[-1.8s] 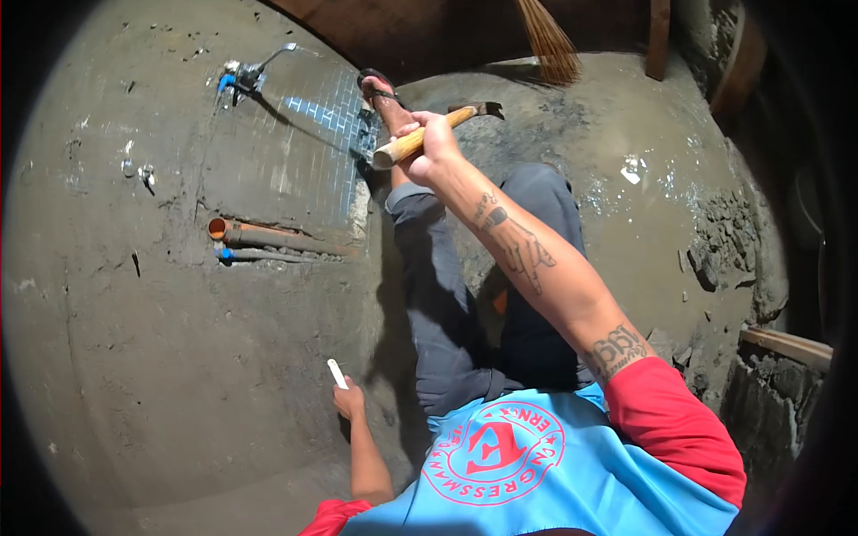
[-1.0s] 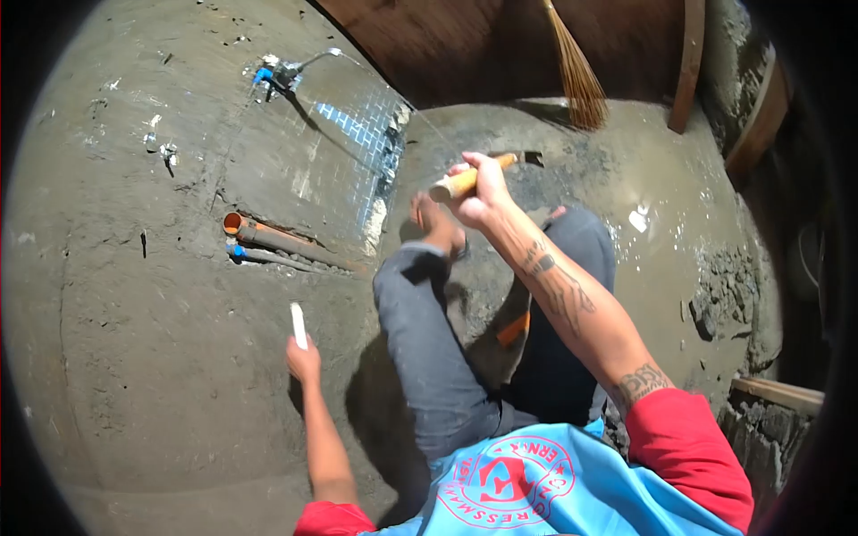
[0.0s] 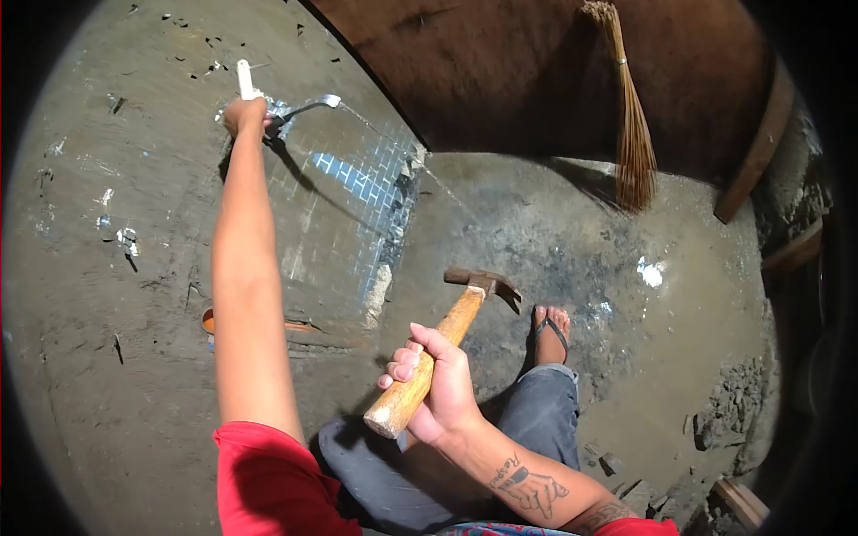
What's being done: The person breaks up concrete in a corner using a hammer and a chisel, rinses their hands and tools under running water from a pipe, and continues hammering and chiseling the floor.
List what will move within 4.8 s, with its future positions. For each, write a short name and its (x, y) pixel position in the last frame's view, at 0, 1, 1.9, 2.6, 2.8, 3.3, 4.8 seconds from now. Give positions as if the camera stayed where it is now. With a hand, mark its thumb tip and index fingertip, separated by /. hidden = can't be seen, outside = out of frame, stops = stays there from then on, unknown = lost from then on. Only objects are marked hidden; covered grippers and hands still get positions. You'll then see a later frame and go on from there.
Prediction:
claw hammer with wooden handle: (449, 330) (408, 347) (303, 429) (243, 511) (258, 522) outside outside
white-handled chisel: (247, 84) (262, 102) outside outside outside outside outside
left hand: (259, 102)/(256, 105) (278, 115)/(271, 125) outside (255, 528)/(264, 535) (266, 532)/outside outside outside
right hand: (418, 326)/(423, 350) (384, 341)/(389, 360) (282, 415)/(297, 423) (252, 524)/(263, 523) outside/(287, 534) outside outside

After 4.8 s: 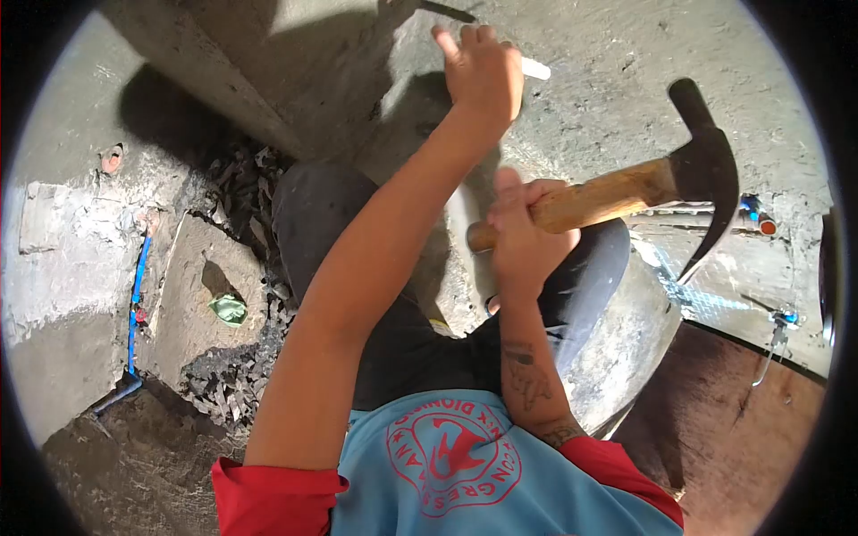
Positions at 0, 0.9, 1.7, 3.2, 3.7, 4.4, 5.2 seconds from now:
claw hammer with wooden handle: (623, 192) (626, 167) (470, 28) (480, 82) (483, 85) (475, 87) (472, 87)
white-handled chisel: (523, 66) (455, 29) (358, 4) (431, 54) (437, 61) (430, 63) (430, 74)
left hand: (501, 59)/(498, 58) (469, 36)/(458, 37) (397, 5)/outside (245, 247)/(286, 223) (245, 273)/(204, 254) (136, 296)/(105, 292) (150, 342)/(162, 295)
right hand: (499, 179)/(523, 198) (540, 141)/(543, 160) outside (470, 48)/(446, 42) stops

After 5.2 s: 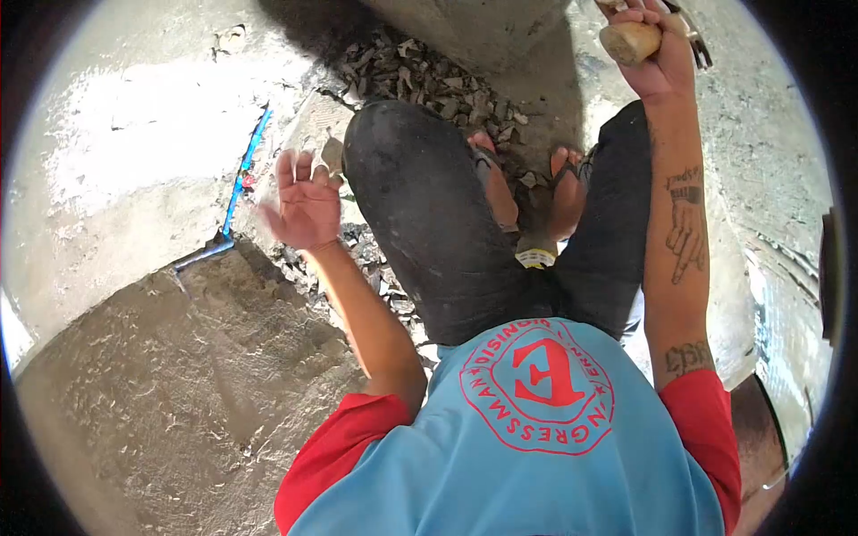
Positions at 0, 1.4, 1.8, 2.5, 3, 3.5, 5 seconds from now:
claw hammer with wooden handle: (653, 33) (646, 35) (650, 38) (638, 33) (636, 32) (635, 31) (295, 52)
white-handled chisel: (610, 5) (601, 2) (599, 1) outside outside outside (287, 66)
left hand: (253, 203)/(278, 158) (312, 229)/(376, 201) (398, 188)/(319, 162) (416, 191)/(388, 134) (326, 90)/(236, 65) (308, 266)/(314, 265) (199, 117)/(264, 100)
right hand: (652, 1)/outside (639, 2)/outside (640, 9)/outside outside (640, 1)/outside outside (253, 108)/(257, 100)

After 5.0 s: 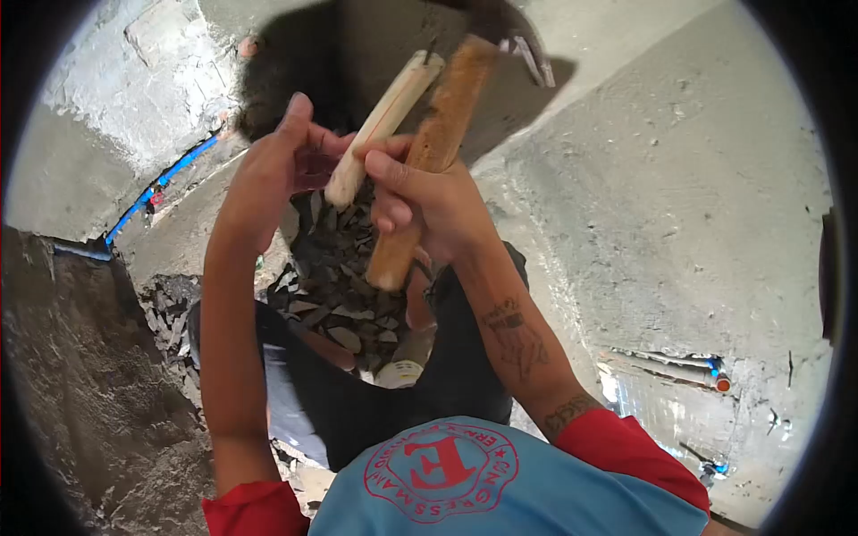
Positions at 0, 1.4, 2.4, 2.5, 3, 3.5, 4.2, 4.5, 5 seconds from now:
claw hammer with wooden handle: (440, 134) (339, 154) (357, 104) (361, 104) (314, 127) (241, 198) (339, 174) (316, 170) (292, 171)
white-handled chisel: (383, 126) (335, 269) (366, 252) (360, 243) (127, 196) (37, 289) (56, 272) (54, 323) (81, 245)
left hand: (300, 101)/(343, 136) (240, 176)/(259, 190) (351, 250)/(350, 242) (341, 241)/(341, 232) (154, 147)/(171, 150) (119, 157)/(130, 153) (113, 170)/(127, 167) (106, 178)/(121, 171) (125, 154)/(138, 151)
right hand: (381, 144)/(359, 135) (285, 111)/(295, 130) (314, 116)/(320, 125) (317, 111)/(323, 119) (308, 156)/(332, 154) (241, 213)/(256, 213) (338, 170)/(343, 178) (325, 177)/(334, 181) (292, 183)/(287, 166)

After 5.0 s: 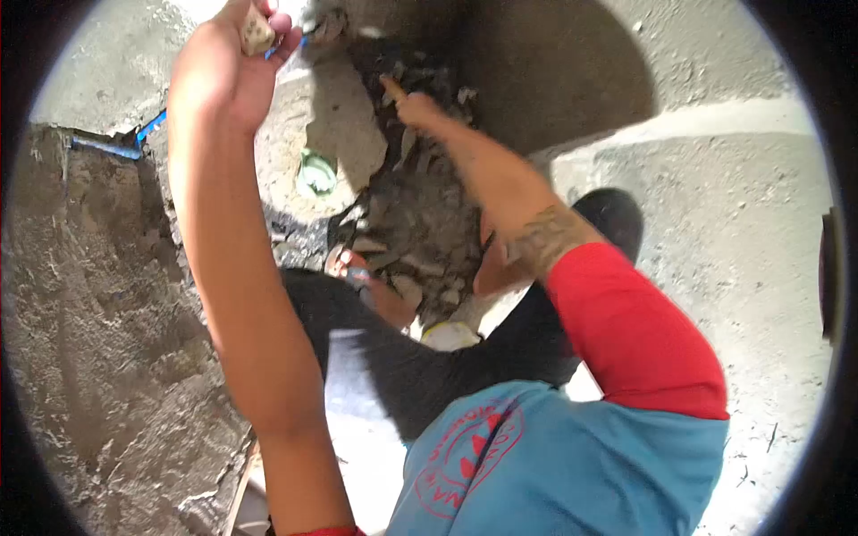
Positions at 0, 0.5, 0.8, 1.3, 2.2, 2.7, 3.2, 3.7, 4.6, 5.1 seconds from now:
claw hammer with wooden handle: (402, 98) (462, 143) (453, 146) (433, 166) (448, 142) (467, 81) (666, 55) (732, 78) (394, 81) (381, 77)
white-handled chisel: (255, 27) (748, 473) (734, 432) (749, 317) (792, 313) hidden hidden (359, 50) (333, 64) (334, 66)
left hand: (239, 0)/(262, 2) outside/(268, 2) (220, 13)/(243, 16) (242, 1)/(264, 5) outside outside outside (332, 28)/(331, 43) (343, 76)/(336, 91) (346, 79)/(336, 88)
right hand: (401, 111)/(396, 90) (465, 145)/(479, 156) (437, 139)/(475, 157) (445, 174)/(411, 153) (472, 150)/(438, 130) (447, 67)/(479, 109) outside unknown

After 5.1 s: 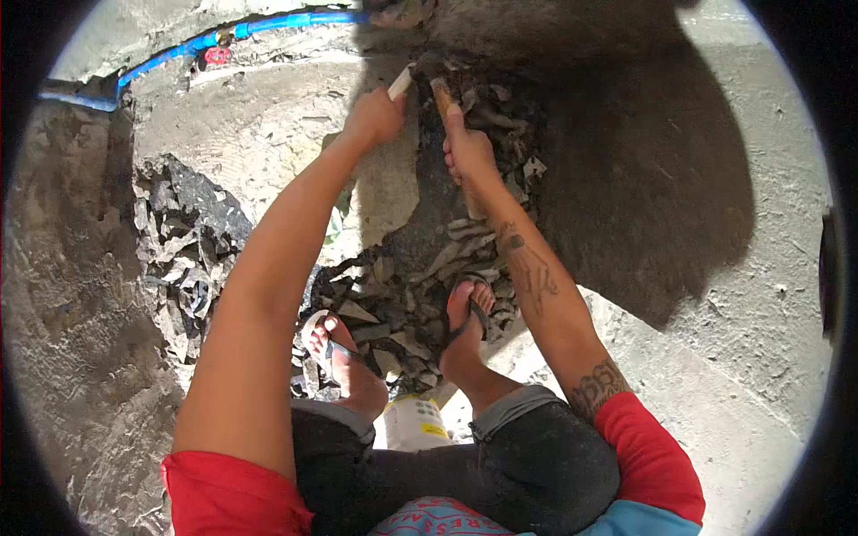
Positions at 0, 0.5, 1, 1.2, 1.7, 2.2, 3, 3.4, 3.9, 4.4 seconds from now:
claw hammer with wooden handle: (452, 121) (456, 119) (474, 114) (520, 89) (492, 112) (514, 87) (485, 115) (471, 142) (471, 130) (510, 116)
white-handled chisel: (397, 87) (407, 91) (414, 98) (409, 71) (409, 105) (408, 104) (409, 109) (410, 110) (406, 107) (395, 91)
left hand: (401, 95)/(383, 99) (405, 105)/(383, 104) (412, 113)/(389, 112) (412, 84)/(401, 113) (404, 120)/(384, 120) (404, 122)/(381, 120) (405, 125)/(384, 125) (408, 120)/(388, 119) (416, 113)/(404, 129) (400, 103)/(375, 113)
right hand: (451, 110)/(451, 150) (451, 98)/(458, 141) (470, 100)/(466, 147) (537, 72)/(502, 117) (500, 108)/(476, 150) (521, 87)/(486, 128) (482, 104)/(474, 154) (472, 118)/(461, 169) (471, 115)/(463, 173) (520, 107)/(494, 147)

